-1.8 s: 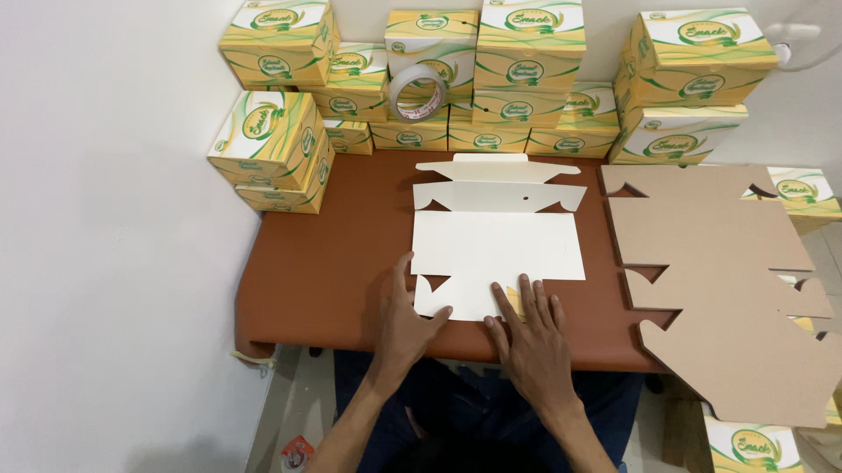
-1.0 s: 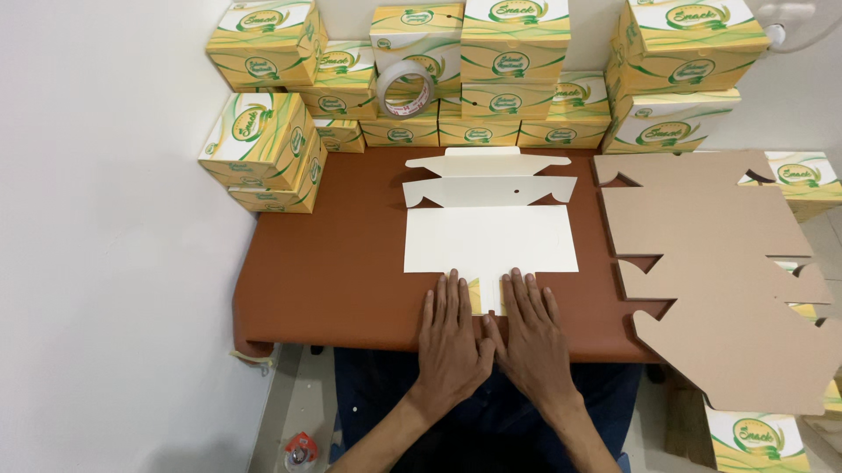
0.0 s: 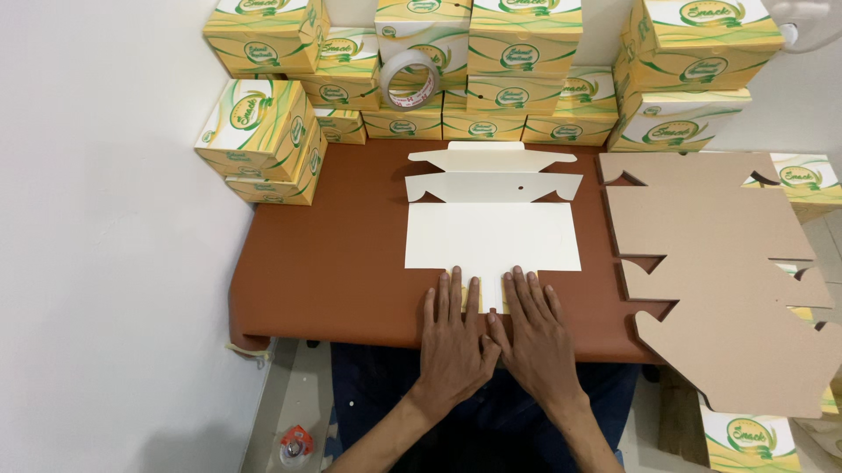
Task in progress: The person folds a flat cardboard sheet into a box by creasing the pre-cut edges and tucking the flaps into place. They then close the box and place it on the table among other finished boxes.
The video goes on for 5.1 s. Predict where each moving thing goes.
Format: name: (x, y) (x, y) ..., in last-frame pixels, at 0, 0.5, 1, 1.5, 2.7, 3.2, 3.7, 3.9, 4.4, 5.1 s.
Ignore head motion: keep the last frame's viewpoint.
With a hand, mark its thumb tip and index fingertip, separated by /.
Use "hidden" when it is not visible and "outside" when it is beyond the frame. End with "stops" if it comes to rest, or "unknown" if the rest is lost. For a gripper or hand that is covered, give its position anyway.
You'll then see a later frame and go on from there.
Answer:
left hand: (486, 335)/(477, 279) (486, 332)/(477, 280) (485, 331)/(476, 280) (486, 332)/(476, 279) (453, 326)/(437, 294) (450, 301)/(455, 282) (446, 240)/(448, 244) (449, 234)/(449, 237) (450, 231)/(457, 217) (492, 294)/(492, 249)
right hand: (491, 317)/(506, 275) (491, 317)/(506, 275) (491, 317)/(506, 276) (491, 318)/(506, 276) (524, 327)/(537, 274) (519, 304)/(521, 273) (522, 243)/(540, 246) (520, 235)/(525, 214) (495, 258)/(491, 230) (487, 279)/(491, 249)

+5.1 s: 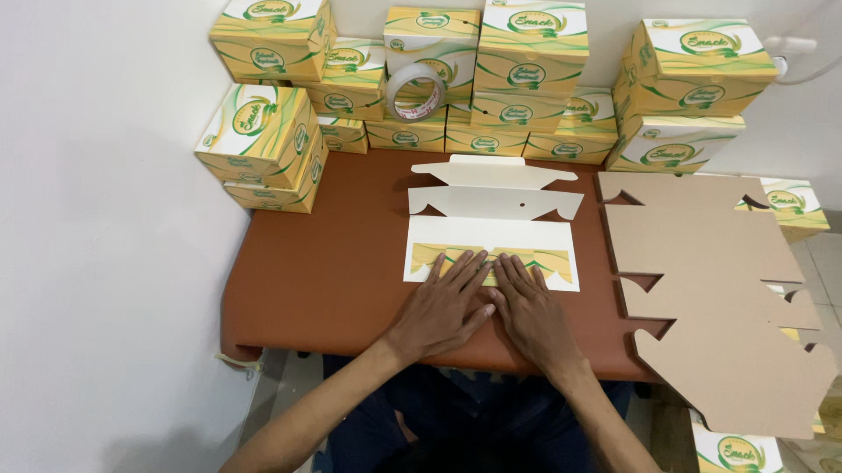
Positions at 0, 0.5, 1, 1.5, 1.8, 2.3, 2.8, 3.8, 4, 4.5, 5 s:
white and yellow cardboard snack box blank: (491, 230) (491, 230) (491, 230) (492, 230) (493, 228) (493, 243) (491, 242) (491, 247) stops
left hand: (493, 310)/(494, 264) (494, 318)/(495, 266) (497, 320)/(495, 267) (481, 284)/(487, 255) (470, 288)/(474, 234) (483, 335)/(477, 315) (505, 308)/(506, 254) (502, 318)/(505, 265) stops
right hand: (488, 294)/(491, 263) (482, 298)/(493, 264) (484, 294)/(495, 264) (486, 300)/(497, 263) (500, 284)/(510, 246) (531, 318)/(538, 323) (533, 260)/(557, 230) (519, 242)/(553, 228) (520, 230)/(548, 226) (554, 220)/(564, 209) (530, 203)/(531, 203)

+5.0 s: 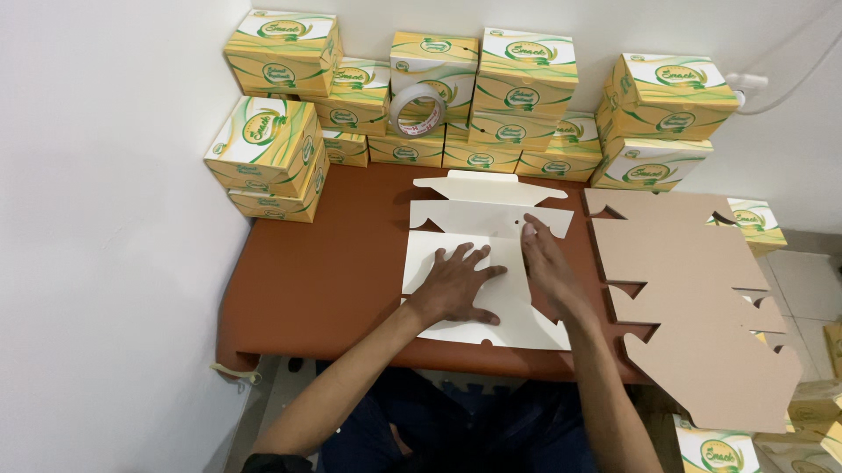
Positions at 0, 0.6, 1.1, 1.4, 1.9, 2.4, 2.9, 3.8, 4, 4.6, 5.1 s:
white and yellow cardboard snack box blank: (487, 256) (487, 254) (487, 254) (484, 255) (485, 254) (487, 256) (491, 255) (489, 259) (489, 262) (504, 258) (546, 260)
left hand: (499, 325)/(502, 271) (495, 322)/(486, 256) (414, 248)/(435, 230) (419, 236)/(431, 231) (423, 216)/(418, 228) (465, 230)/(456, 252) (490, 301)/(477, 260) (427, 276)/(424, 241) (425, 277)/(427, 240) (431, 241)/(444, 208) (485, 215)/(505, 187)
right hand: (531, 213)/(528, 214) (484, 263)/(500, 250) (497, 267)/(500, 245) (497, 271)/(494, 246) (498, 271)/(492, 246) (497, 271)/(493, 246) (496, 271)/(494, 243) (553, 270)/(558, 236) (563, 252)/(583, 229) (593, 260)/(589, 246) (616, 317)/(640, 293)

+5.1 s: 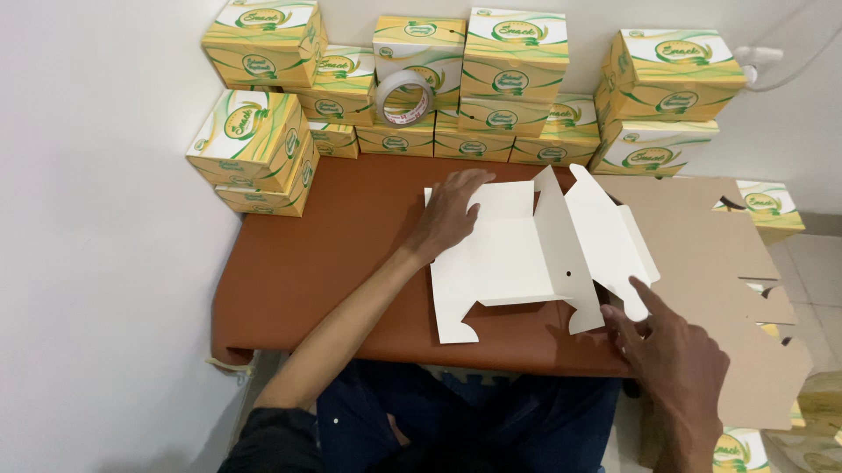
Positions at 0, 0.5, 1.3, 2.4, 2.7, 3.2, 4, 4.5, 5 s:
left hand: (474, 206)/(494, 176) (427, 316)/(442, 315) (485, 276)/(479, 255) (493, 287)/(499, 259) (495, 287)/(489, 279) stops
right hand: (606, 311)/(634, 284) (520, 281)/(524, 293) (510, 279)/(513, 290) (514, 283)/(506, 283) (519, 283)/(505, 271) (546, 301)/(530, 268) (528, 282)/(524, 274) (522, 282)/(526, 274) (514, 285)/(522, 277)

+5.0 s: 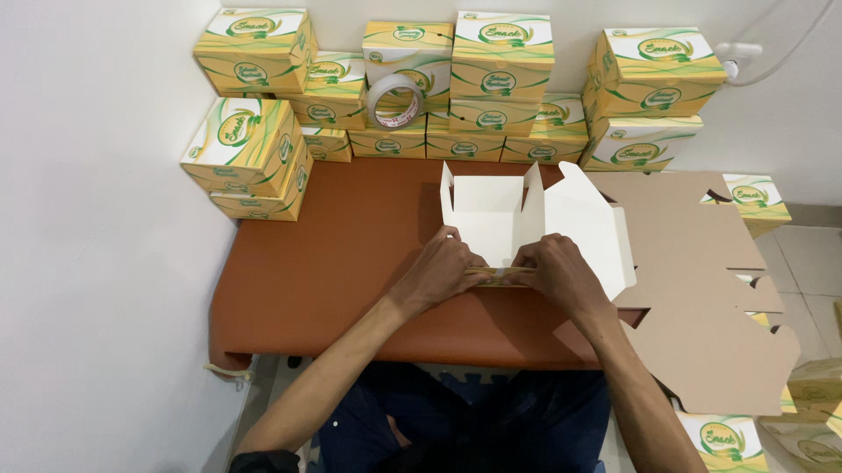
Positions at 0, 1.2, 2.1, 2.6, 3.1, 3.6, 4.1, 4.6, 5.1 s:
white and yellow cardboard snack box blank: (529, 233) (532, 232) (509, 223) (486, 224) (488, 224) (466, 225) (470, 226) (451, 234) (450, 231)
left hand: (485, 280)/(479, 274) (483, 271)/(478, 268) (443, 276)/(454, 256) (472, 275)/(468, 276) (466, 281)/(475, 268) (477, 283)/(469, 281) (447, 274)/(446, 279) (470, 268)/(466, 266) (463, 273)/(468, 263)
right hand: (509, 281)/(516, 273) (511, 284)/(505, 273) (524, 279)/(513, 274) (497, 297)/(490, 262) (504, 284)/(503, 269) (526, 273)/(509, 258) (511, 303)/(493, 289) (509, 286)/(504, 257) (524, 270)/(523, 254)

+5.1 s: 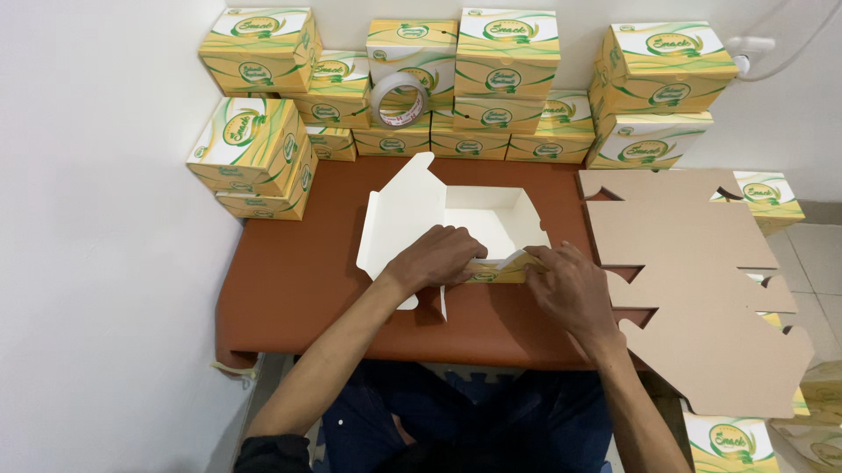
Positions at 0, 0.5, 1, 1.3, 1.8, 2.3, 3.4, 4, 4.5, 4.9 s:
right hand: (530, 270)/(530, 254) (523, 267)/(525, 254) (517, 274)/(521, 260) (520, 271)/(531, 261) (503, 271)/(505, 259) (504, 271)/(508, 267) (500, 272)/(515, 269) (500, 276)/(514, 269) (509, 269)/(509, 265) (505, 272)/(514, 272)

